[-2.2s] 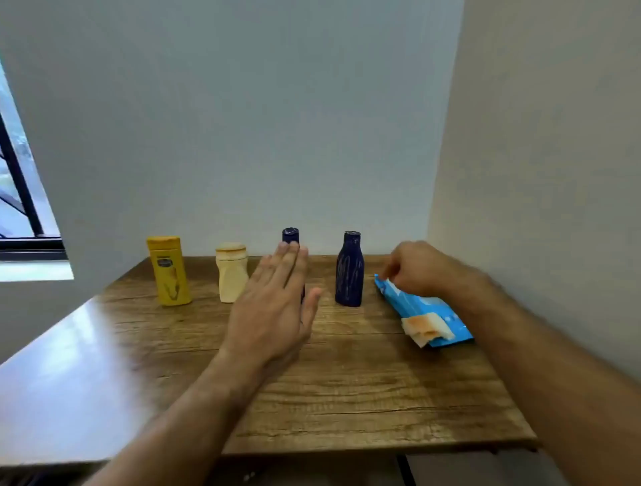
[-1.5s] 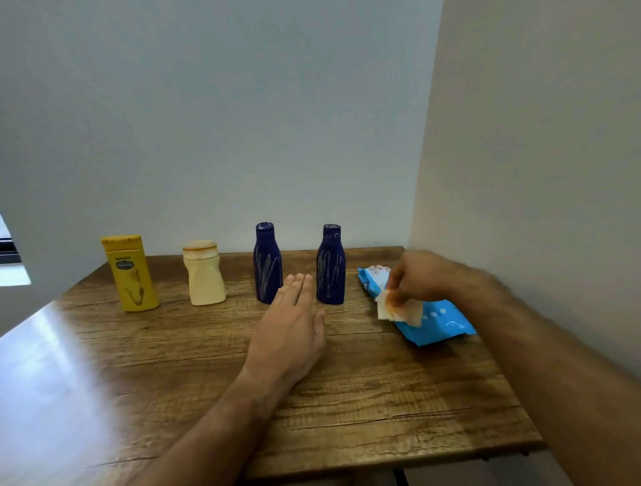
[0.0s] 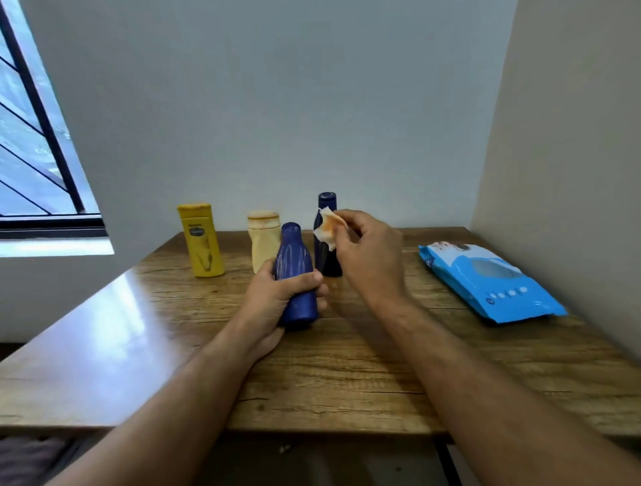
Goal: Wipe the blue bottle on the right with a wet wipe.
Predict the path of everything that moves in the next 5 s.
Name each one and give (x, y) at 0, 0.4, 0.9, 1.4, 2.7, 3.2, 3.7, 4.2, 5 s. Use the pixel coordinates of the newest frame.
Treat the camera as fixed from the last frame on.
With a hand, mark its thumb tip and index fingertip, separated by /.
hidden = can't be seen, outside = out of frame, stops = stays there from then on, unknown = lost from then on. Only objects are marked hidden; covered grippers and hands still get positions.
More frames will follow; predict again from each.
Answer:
dark blue lotion bottle: (295, 275) (273, 274) (279, 272) (281, 271) (284, 273) (281, 266) (276, 262) (280, 264) (284, 264)
stained white wet wipe: (329, 227) (288, 230) (281, 243) (285, 261) (285, 249) (279, 261) (275, 291) (278, 274) (277, 301)
left hand: (324, 278)/(304, 259) (269, 255)/(284, 249) (277, 251)/(284, 234) (264, 244)/(288, 243) (264, 244)/(298, 247) (271, 240)/(299, 246) (261, 238)/(294, 247) stops
right hand: (335, 219)/(332, 207) (305, 235)/(299, 217) (294, 256)/(287, 230) (293, 269)/(289, 253) (292, 257)/(287, 244) (285, 271)/(278, 254) (282, 300)/(267, 294) (286, 283)/(277, 273) (287, 302)/(277, 299)

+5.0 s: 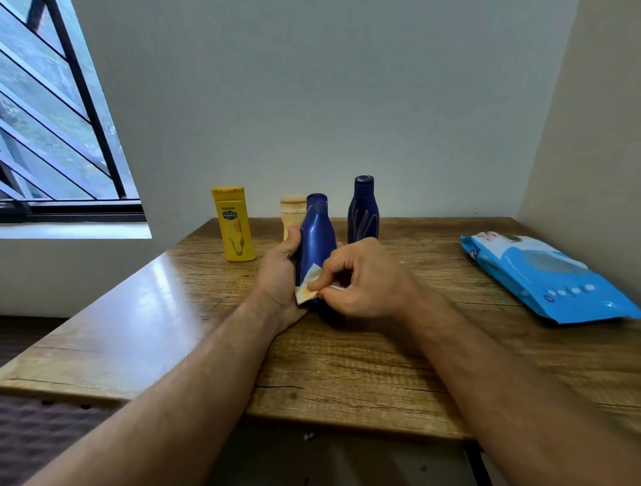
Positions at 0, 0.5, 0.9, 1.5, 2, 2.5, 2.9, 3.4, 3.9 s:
dark blue lotion bottle: (316, 248) (318, 254) (324, 265) (324, 267) (322, 266) (319, 257) (321, 251) (328, 263) (326, 260)
stained white wet wipe: (309, 286) (312, 262) (335, 214) (334, 214) (327, 222) (305, 257) (300, 279) (340, 212) (340, 206)
left hand: (296, 222)/(330, 232) (310, 225)/(342, 232) (319, 228)/(343, 241) (323, 230)/(346, 244) (316, 237)/(339, 245) (312, 231)/(332, 223) (312, 233)/(330, 218) (337, 276)/(349, 224) (328, 270)/(346, 224)
right hand: (318, 288)/(308, 285) (322, 270)/(314, 263) (342, 227)/(337, 211) (338, 226)/(334, 212) (330, 233)/(326, 219) (309, 268)/(301, 259) (309, 287)/(299, 282) (346, 224)/(339, 208) (347, 222)/(340, 205)

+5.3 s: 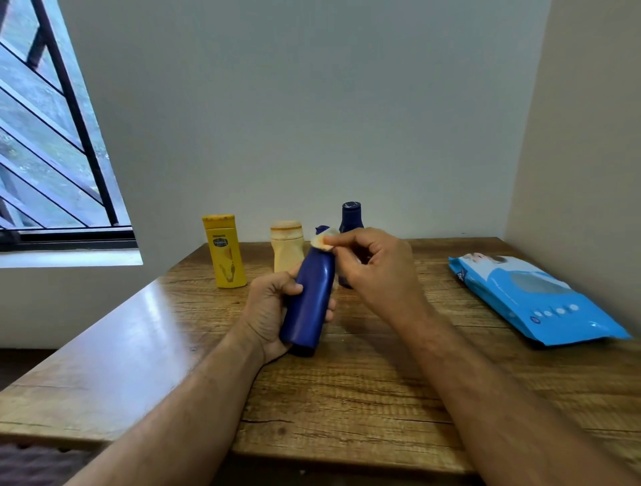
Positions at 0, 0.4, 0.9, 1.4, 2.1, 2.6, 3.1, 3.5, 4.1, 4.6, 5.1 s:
dark blue lotion bottle: (311, 292) (308, 275) (290, 256) (304, 275) (302, 275) (301, 273) (313, 285) (316, 278) (318, 276) (314, 286) (317, 288)
stained white wet wipe: (324, 240) (310, 275) (302, 291) (302, 285) (291, 293) (288, 289) (311, 250) (332, 226) (331, 229) (324, 237) (319, 244)
left hand: (303, 290)/(330, 274) (305, 287)/(318, 258) (288, 266)/(287, 237) (300, 281)/(318, 253) (297, 255)/(323, 261) (289, 246)/(326, 257) (314, 255)/(336, 264) (341, 286)/(321, 238) (339, 280)/(329, 237) (319, 262)/(334, 268) (303, 254)/(329, 265)
right hand: (334, 249)/(325, 238) (320, 280)/(308, 275) (312, 297)/(302, 293) (312, 295)/(301, 287) (301, 304)/(293, 295) (299, 304)/(288, 294) (321, 269)/(310, 258) (340, 244)/(328, 225) (339, 243)/(330, 224) (335, 246)/(327, 226) (322, 254)/(318, 239)

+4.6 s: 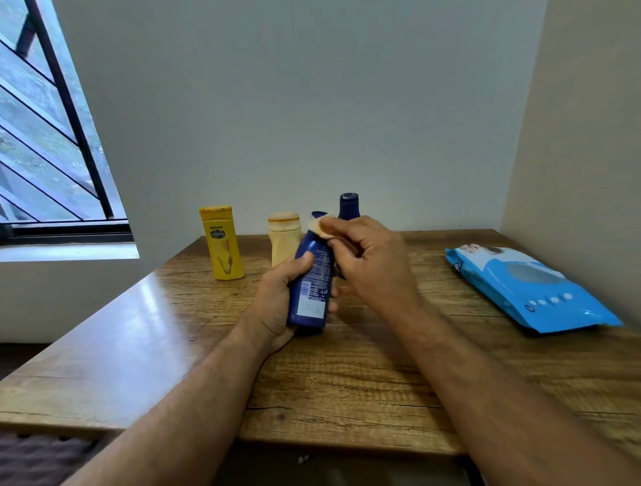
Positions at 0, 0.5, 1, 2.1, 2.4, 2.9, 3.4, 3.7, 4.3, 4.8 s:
dark blue lotion bottle: (312, 276) (315, 277) (300, 264) (306, 264) (317, 279) (313, 280) (311, 272) (311, 275) (315, 271) (317, 274)
stained white wet wipe: (322, 226) (316, 234) (297, 276) (299, 280) (329, 222) (320, 233) (327, 233) (319, 230) (326, 227) (329, 230)
left hand: (317, 252)/(332, 258) (301, 244)/(327, 255) (280, 244)/(318, 249) (285, 244)/(311, 247) (301, 248)/(326, 255) (311, 259)/(322, 247) (337, 285)/(310, 232) (331, 285)/(315, 236) (305, 262)/(320, 255) (308, 258)/(326, 258)
right hand: (333, 235)/(325, 216) (320, 244)/(316, 228) (310, 278)/(294, 271) (309, 292)/(296, 286) (335, 236)/(330, 223) (325, 242)/(322, 232) (341, 239)/(330, 233) (334, 238)/(323, 229) stops

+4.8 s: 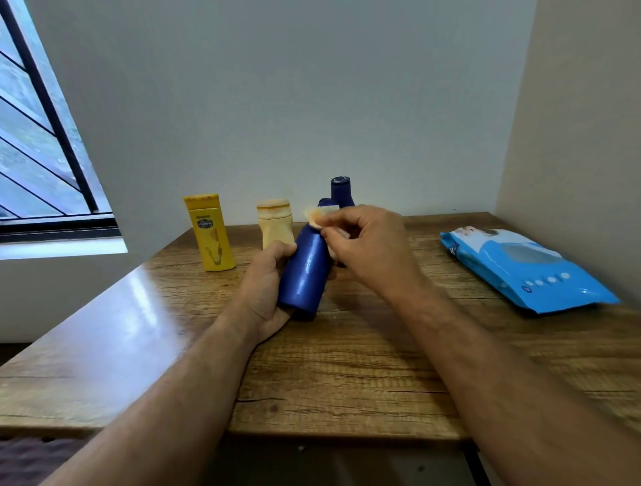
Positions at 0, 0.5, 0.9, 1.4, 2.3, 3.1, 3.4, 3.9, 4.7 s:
dark blue lotion bottle: (309, 262) (316, 258) (303, 248) (309, 253) (302, 240) (296, 243) (289, 244) (299, 241) (283, 234)
stained white wet wipe: (319, 215) (324, 210) (300, 240) (322, 217) (324, 218) (314, 216) (300, 218) (309, 207) (291, 238)
left hand: (299, 245)/(317, 245) (304, 244)/(317, 240) (297, 239)/(302, 214) (330, 257)/(319, 215) (310, 257)/(312, 223) (304, 258)/(303, 232) (300, 256)/(302, 233) (299, 255)/(301, 224) (300, 246)/(293, 222)
right hand: (324, 226)/(315, 215) (328, 218)/(322, 207) (310, 250)/(302, 242) (331, 219)/(326, 217) (331, 224)/(323, 211) (318, 229)/(311, 217) (307, 229)/(299, 219) (317, 216)/(309, 207) (300, 244)/(290, 240)

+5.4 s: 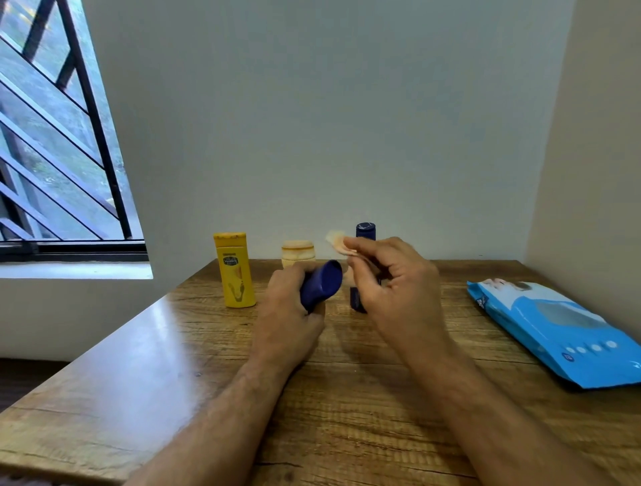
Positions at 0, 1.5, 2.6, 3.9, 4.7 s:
stained white wet wipe: (340, 243) (332, 264) (351, 309) (333, 272) (337, 280)
left hand: (321, 303)/(323, 270) (316, 274)/(286, 243) (354, 293)/(333, 271) (330, 303)/(327, 278) (327, 306)/(325, 280)
right hand: (353, 259)/(345, 237) (347, 271)/(334, 261) (344, 281)/(335, 276) (346, 281)/(334, 270) (350, 279)/(336, 274)

